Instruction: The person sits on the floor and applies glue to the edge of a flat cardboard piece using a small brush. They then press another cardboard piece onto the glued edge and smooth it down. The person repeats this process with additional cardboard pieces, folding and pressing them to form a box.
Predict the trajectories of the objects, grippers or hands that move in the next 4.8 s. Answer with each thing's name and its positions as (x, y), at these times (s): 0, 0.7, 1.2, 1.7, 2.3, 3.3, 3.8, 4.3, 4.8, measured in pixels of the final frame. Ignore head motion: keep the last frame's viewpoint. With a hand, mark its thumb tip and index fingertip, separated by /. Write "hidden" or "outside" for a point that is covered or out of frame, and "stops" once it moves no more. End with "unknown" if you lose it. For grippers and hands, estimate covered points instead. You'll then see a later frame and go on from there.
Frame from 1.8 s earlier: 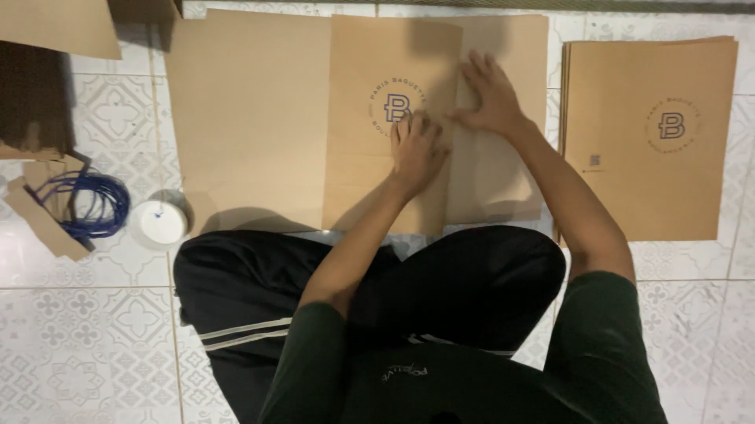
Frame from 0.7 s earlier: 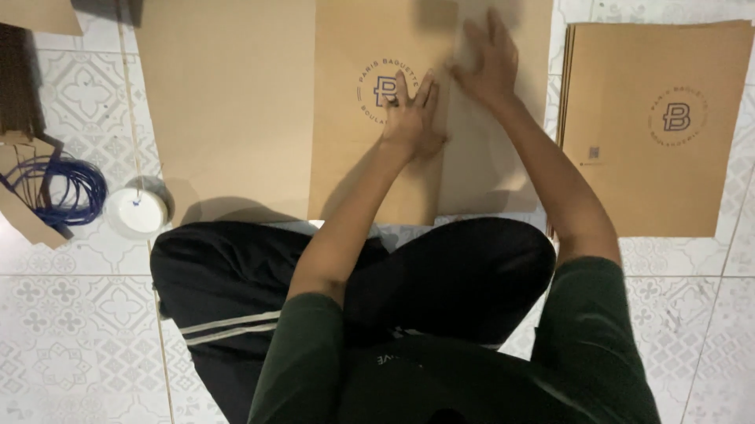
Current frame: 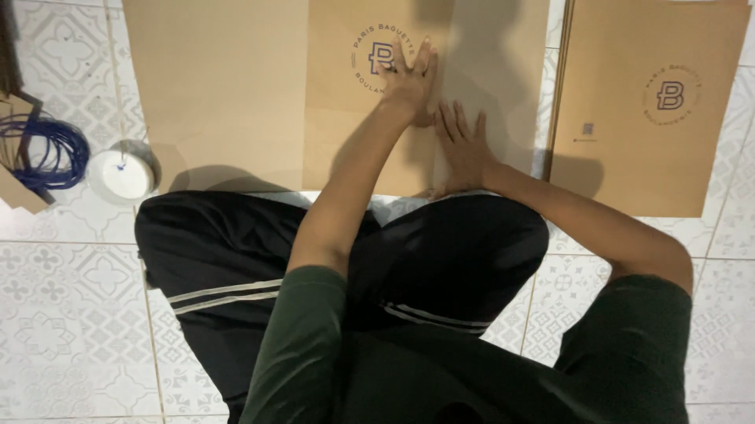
brown paper bag with logo: (375, 77) (391, 75) (406, 86) (425, 81) (394, 109) (417, 91) (419, 97) (423, 86) (419, 78)
left hand: (430, 121)/(432, 51) (335, 116)/(316, 84) (245, 104)/(185, 89) (241, 106)/(211, 105) (377, 161)/(362, 123) (367, 144)/(360, 105) (326, 119)/(316, 108) (331, 119)/(322, 95) (323, 119)/(313, 74)
right hand: (430, 199)/(438, 113) (443, 100)/(465, 71) (465, 91)/(471, 84) (477, 96)/(485, 82) (446, 100)/(447, 81) (339, 133)/(331, 101) (332, 138)/(321, 106) (329, 141)/(313, 111) (331, 76)/(315, 32)

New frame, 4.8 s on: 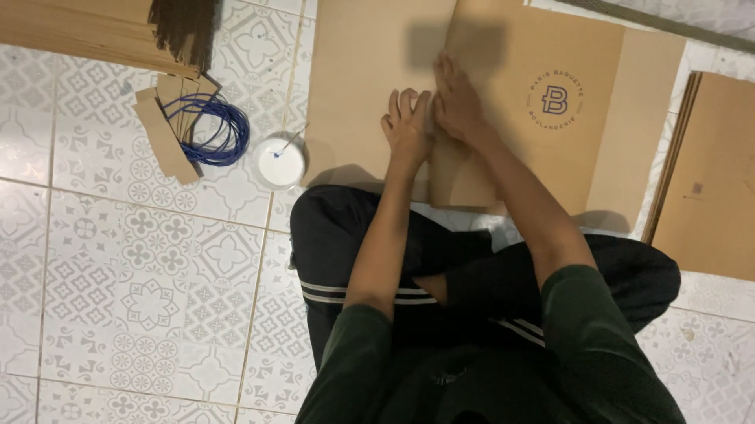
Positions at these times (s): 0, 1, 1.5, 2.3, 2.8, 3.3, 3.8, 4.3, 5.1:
brown paper bag with logo: (519, 111) (520, 129) (527, 131) (521, 134) (504, 135) (515, 136) stops
left hand: (421, 133)/(427, 93) (436, 124)/(437, 99) (451, 121)/(441, 98) (460, 124)/(457, 103) (430, 118)/(429, 108) (434, 141)/(436, 109) (474, 181)/(483, 149) (452, 189)/(456, 171) (485, 216)/(481, 181)
right hand: (438, 98)/(437, 61) (433, 89)/(447, 55) (447, 37)/(457, 28) (461, 30)/(462, 38) (428, 38)/(433, 36) (442, 45)/(437, 38) (444, 53)/(442, 44) (443, 78)/(447, 41) (444, 74)/(446, 39)

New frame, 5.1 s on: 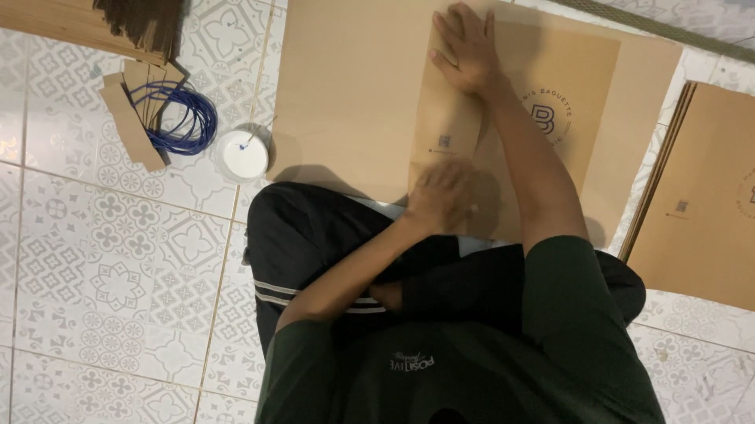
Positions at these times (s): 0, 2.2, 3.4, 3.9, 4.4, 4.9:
left hand: (471, 209)/(469, 173) (388, 196)/(417, 158) (418, 200)/(441, 188) (419, 202)/(443, 188) (423, 200)/(445, 187) (423, 194)/(441, 184)

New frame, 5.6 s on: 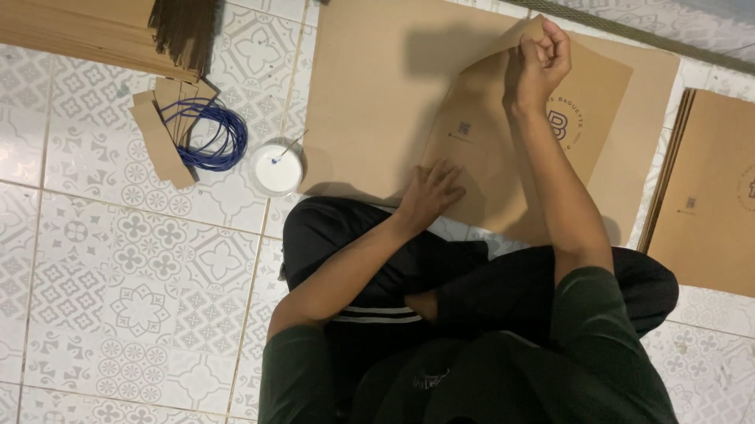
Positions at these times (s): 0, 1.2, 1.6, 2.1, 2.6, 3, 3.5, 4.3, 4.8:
brown paper bag with logo: (525, 134) (500, 111) (509, 123) (527, 145) (517, 140) (527, 143) stops
left hand: (447, 196)/(460, 189) (439, 213)/(451, 179) (436, 209)/(455, 185) (426, 189)/(433, 188) (419, 193)/(424, 162) (421, 199)/(432, 157) (434, 186)/(425, 170) (426, 200)/(429, 145) (420, 205)/(432, 148)
right hand: (525, 39)/(543, 21) (463, 56)/(484, 30) (451, 60)/(457, 34) (444, 145)/(450, 113) (441, 215)/(436, 174) (430, 211)/(426, 190) (441, 201)/(444, 198) (438, 175)/(447, 137) (429, 194)/(447, 121)

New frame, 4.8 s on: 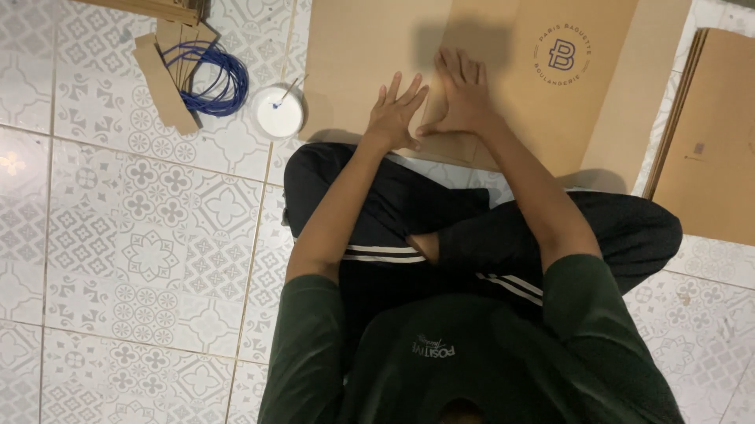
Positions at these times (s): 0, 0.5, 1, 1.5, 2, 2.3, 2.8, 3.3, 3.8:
left hand: (414, 149)/(425, 87) (412, 154)/(424, 89) (433, 145)/(433, 127) (430, 153)/(446, 102) (432, 155)/(445, 102) (429, 158)/(442, 104) (427, 156)/(442, 107) (427, 156)/(442, 104) (426, 150)/(442, 104)
right hand: (422, 135)/(438, 54) (431, 70)/(438, 63) (431, 94)/(430, 77) (438, 15)/outside outside outside (432, 47)/(432, 33) (432, 2)/outside (420, 15)/outside

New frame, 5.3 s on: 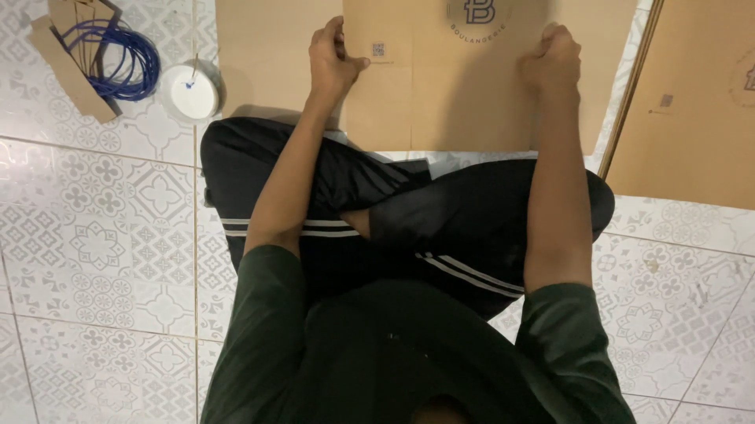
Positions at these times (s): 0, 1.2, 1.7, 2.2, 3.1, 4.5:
left hand: (364, 61)/(343, 18) (357, 38)/(348, 15) (370, 52)/(352, 1) (373, 38)/outside (405, 57)/(383, 7) outside
right hand: (528, 58)/(543, 40) (537, 39)/(534, 26) (465, 43)/(481, 5) (463, 43)/(479, 5) (451, 45)/(472, 3) (437, 47)/(460, 3)

